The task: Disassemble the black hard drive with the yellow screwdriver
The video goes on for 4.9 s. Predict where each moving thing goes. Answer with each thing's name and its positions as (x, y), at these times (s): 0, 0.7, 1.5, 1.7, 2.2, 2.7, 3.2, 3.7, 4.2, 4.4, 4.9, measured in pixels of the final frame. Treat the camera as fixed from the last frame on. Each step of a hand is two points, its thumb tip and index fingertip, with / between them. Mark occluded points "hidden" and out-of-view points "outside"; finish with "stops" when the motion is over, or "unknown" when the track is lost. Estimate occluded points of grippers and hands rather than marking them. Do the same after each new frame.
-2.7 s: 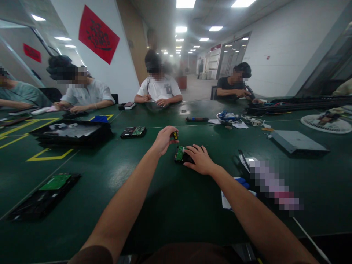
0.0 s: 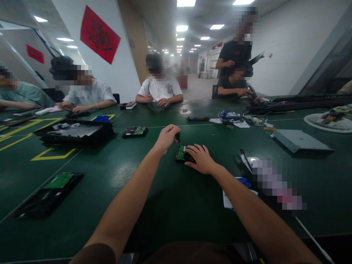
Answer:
left hand: (180, 129)/(180, 131) (180, 128)/(182, 130) (180, 131)/(180, 124) (179, 132)/(178, 125) (181, 131)/(176, 127) (179, 131)/(179, 125) (184, 133)/(177, 126) (177, 131)/(181, 124) (184, 132)/(180, 128) (180, 131)/(182, 125) (184, 133)/(178, 128)

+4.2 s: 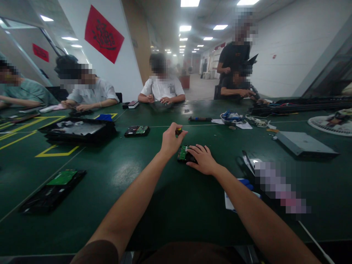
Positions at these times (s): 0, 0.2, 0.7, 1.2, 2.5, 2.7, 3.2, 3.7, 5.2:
left hand: (186, 132)/(183, 128) (182, 131)/(185, 125) (187, 133)/(181, 128) (182, 131)/(183, 124) (187, 130)/(182, 127) (186, 130)/(185, 128) (179, 127)/(181, 129) (182, 129)/(184, 131) (183, 129)/(183, 131)

